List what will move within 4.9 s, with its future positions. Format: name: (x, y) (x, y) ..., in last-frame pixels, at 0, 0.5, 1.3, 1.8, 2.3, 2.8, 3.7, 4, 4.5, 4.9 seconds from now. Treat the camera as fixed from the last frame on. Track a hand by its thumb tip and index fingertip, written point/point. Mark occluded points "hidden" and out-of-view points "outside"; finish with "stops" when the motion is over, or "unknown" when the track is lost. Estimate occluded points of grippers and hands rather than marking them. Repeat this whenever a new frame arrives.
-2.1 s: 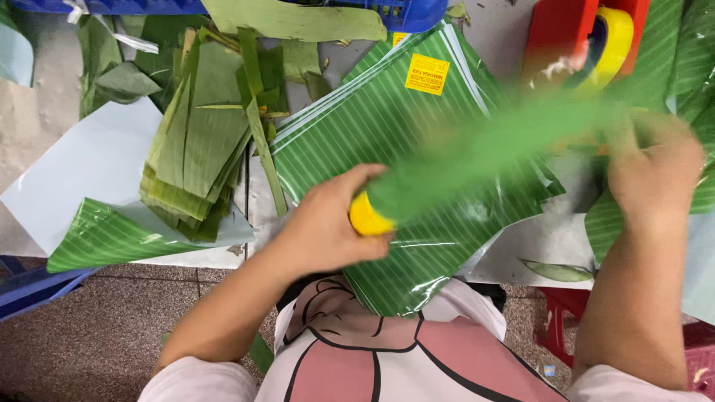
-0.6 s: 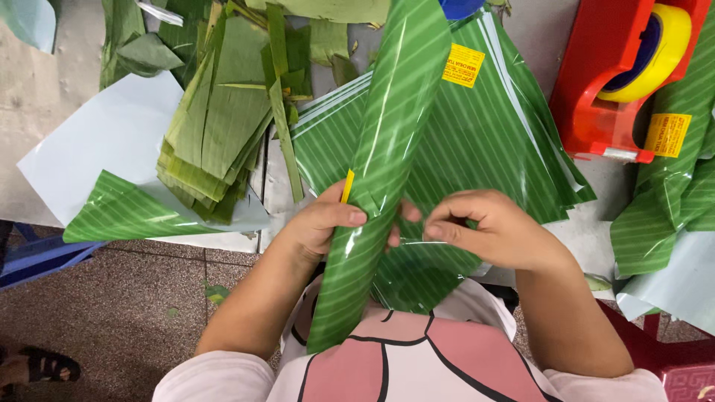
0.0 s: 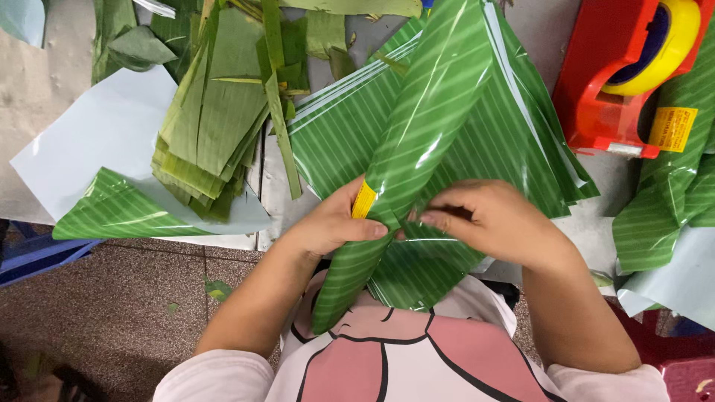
green striped wrapped roll: (408, 156) (418, 148) (394, 151) (235, 154) outside stops
green striped wrapping sheet with white back: (469, 151) (469, 151) (469, 151) (469, 151) (469, 151) (469, 151) (573, 191) (506, 157) (430, 173) (594, 145)
green striped wrapping sheet with white back: hidden hidden hidden hidden hidden hidden hidden hidden (435, 185) (406, 172)
left hand: (384, 232)/(405, 185) (401, 223)/(390, 154) (382, 198)/(363, 156) (249, 200)/(237, 161) (202, 115)/(175, 80) (339, 218)/(336, 213) (462, 285)/(472, 269) (378, 238)/(387, 231) (380, 247)/(385, 237) (402, 242)/(412, 198)
right hand: (426, 224)/(426, 216) (414, 233)/(410, 231) (408, 214)/(423, 211) (396, 247)/(409, 205) (404, 218)/(409, 212) (399, 211)/(407, 208) (473, 243)/(465, 232) (521, 195)/(513, 177) (432, 312)/(421, 245) (596, 218)/(608, 203)

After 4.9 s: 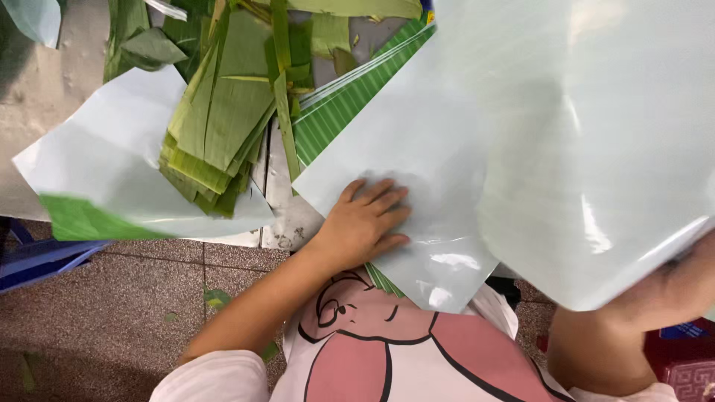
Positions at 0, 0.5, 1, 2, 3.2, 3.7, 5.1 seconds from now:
green striped wrapping sheet with white back: (592, 140) (483, 142) (439, 128) (433, 141) (433, 141) (501, 143) (474, 148)
green striped wrapping sheet with white back: (408, 173) (348, 155) (348, 155) hidden hidden hidden hidden
stack of banana leaf pieces: (221, 98) (221, 98) (221, 98) (227, 69) (426, 159) (440, 161) (429, 151)
left hand: (404, 244)/(414, 199) (428, 224)/(411, 150) (431, 200)/(447, 156) (211, 104)/(195, 88) (396, 202)/(405, 189) (376, 264)/(394, 256) (398, 234)/(422, 220)
right hand: (596, 215)/(607, 200) (507, 251)/(502, 220) (476, 224)/(475, 211) (442, 218)/(439, 181) (451, 198)/(439, 165) (447, 180)/(453, 156) (399, 204)/(401, 180)

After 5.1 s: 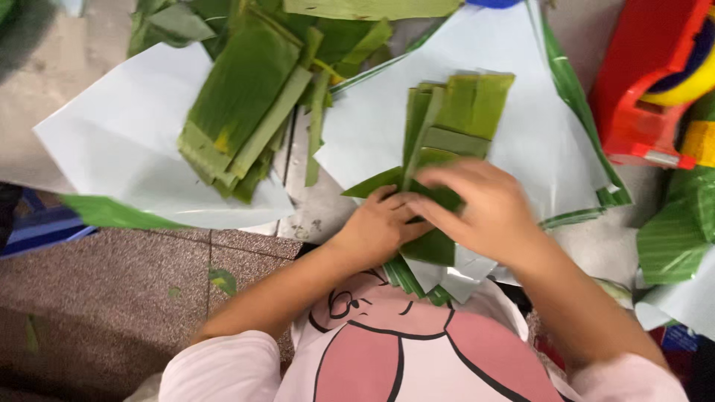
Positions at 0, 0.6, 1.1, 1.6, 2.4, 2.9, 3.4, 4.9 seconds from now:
green striped wrapping sheet with white back: (492, 145) (492, 145) (492, 145) (492, 145) (492, 145) (492, 145) (492, 145) (446, 152)
stack of banana leaf pieces: (449, 151) (464, 136) (450, 154) (447, 155) (446, 171) (446, 171) (446, 171) (439, 146)
dark green banana leaf piece: (240, 87) (253, 60) (442, 182) (444, 177) (242, 101) stops
left hand: (410, 231)/(436, 220) (427, 231)/(436, 212) (402, 239)/(417, 213) (385, 226)/(427, 201) (397, 242)/(426, 225) (364, 273)/(400, 252) (388, 254)/(411, 243) (423, 217)/(420, 178)
right hand: (417, 204)/(421, 180) (229, 106)/(212, 85) (459, 242)/(450, 229) (481, 218)/(468, 203) (574, 12)/outside outside (670, 35)/outside (435, 217)/(446, 181)

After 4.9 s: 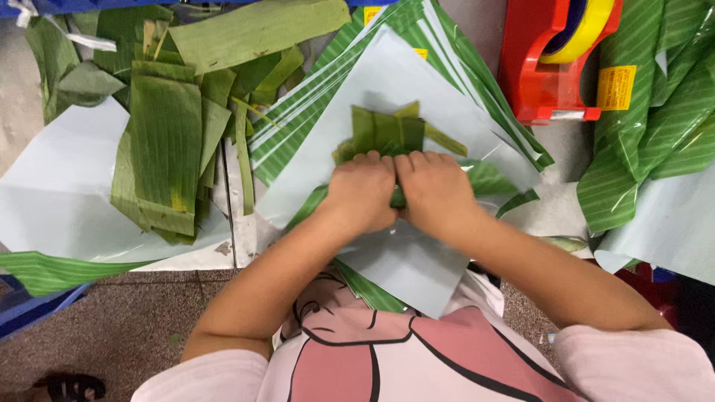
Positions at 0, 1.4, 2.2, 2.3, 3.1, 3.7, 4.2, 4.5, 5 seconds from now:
green striped wrapping sheet with white back: (391, 145) (385, 175) (446, 265) (459, 258) (411, 141) (369, 174) (144, 167) outside outside
green striped wrapping sheet with white back: (408, 262) (408, 262) (408, 262) (408, 262) (408, 262) (408, 262) (413, 166) (397, 147) (398, 145)
dark green banana leaf piece: (166, 145) (166, 145) (166, 145) (166, 145) (166, 145) (166, 145) (166, 145) (166, 145) (166, 126)
stack of banana leaf pieces with yellow spots: hidden hidden hidden hidden hidden hidden hidden (175, 154) (174, 134)
left hand: (391, 210)/(380, 174) (364, 181)/(363, 160) (386, 243)/(404, 212) (389, 260)/(399, 210) (398, 215)/(377, 162) (319, 216)/(371, 199) unknown
right hand: (402, 208)/(404, 171) (389, 203)/(387, 167) (421, 241)/(444, 245) (484, 177)/(472, 183) (562, 175)/(565, 174) (369, 247)/(370, 230) (417, 240)/(416, 189) (393, 211)/(398, 158) (408, 223)/(408, 192)

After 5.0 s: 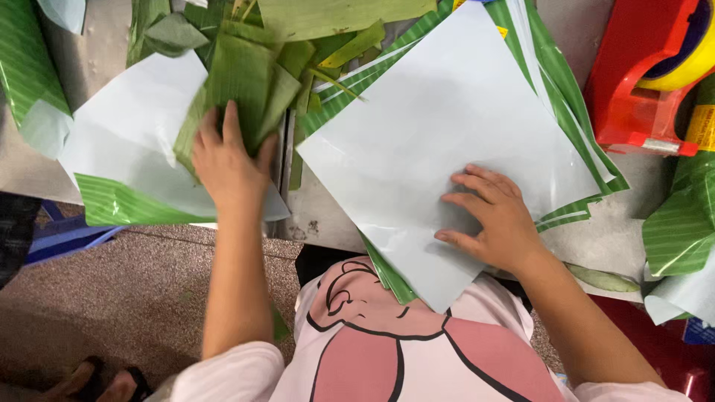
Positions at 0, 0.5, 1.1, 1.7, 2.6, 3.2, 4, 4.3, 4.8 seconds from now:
green striped wrapping sheet with white back: (447, 151) (447, 151) (447, 151) (442, 145) (433, 172) (429, 183) (442, 151) (443, 141) (432, 154)
stack of banana leaf pieces with yellow spots: (235, 100) (224, 61) (429, 157) (448, 174) (424, 189) (431, 204) (437, 154) (438, 145) (423, 149)
left hand: (268, 137)/(232, 106) (209, 106)/(201, 114) (388, 190)/(388, 184) (388, 272)/(397, 265) (404, 259)/(416, 247) (402, 273)/(426, 257) (420, 225)/(421, 208) (433, 177)/(429, 164) (422, 220)/(419, 193)
right hand: (441, 231)/(447, 200) (428, 227)/(427, 205) (444, 206)/(447, 166) (461, 192)/(461, 168) outside outside (453, 256)/(435, 204) (434, 238)/(442, 192) (434, 225)/(442, 180)

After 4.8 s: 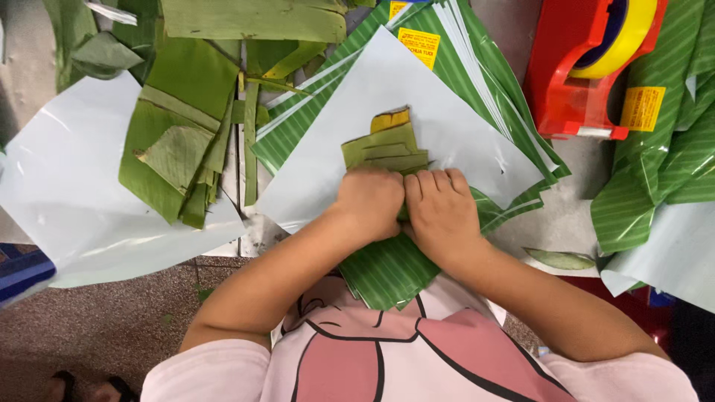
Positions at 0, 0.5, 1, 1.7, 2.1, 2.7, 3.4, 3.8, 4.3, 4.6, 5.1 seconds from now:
green striped wrapping sheet with white back: (397, 151) (397, 160) (394, 177) (448, 281) (432, 146) (404, 165) (408, 176) (235, 193) hidden hidden hidden
red tape dispenser with yellow tape: (592, 61) (592, 61) (592, 61) (592, 61) (592, 61) (582, 73) (587, 73) stops
left hand: (394, 217)/(388, 191) (390, 202)/(383, 167) (385, 187)/(386, 162) (402, 243)/(421, 216) (384, 229)/(388, 175) (392, 208)/(398, 166) (391, 207)/(409, 176) (217, 210)/(258, 188) (173, 158)/(139, 116) (339, 227)/(353, 204) (360, 276)/(368, 253)
right hand: (404, 221)/(407, 177) (401, 217)/(406, 181) (404, 213)/(406, 166) (441, 238)/(451, 247) (609, 108)/(610, 110) (596, 167)/(607, 173) (414, 210)/(432, 213) (369, 236)/(385, 228) (408, 225)/(415, 181) (403, 222)/(411, 195) (409, 268)/(401, 240)

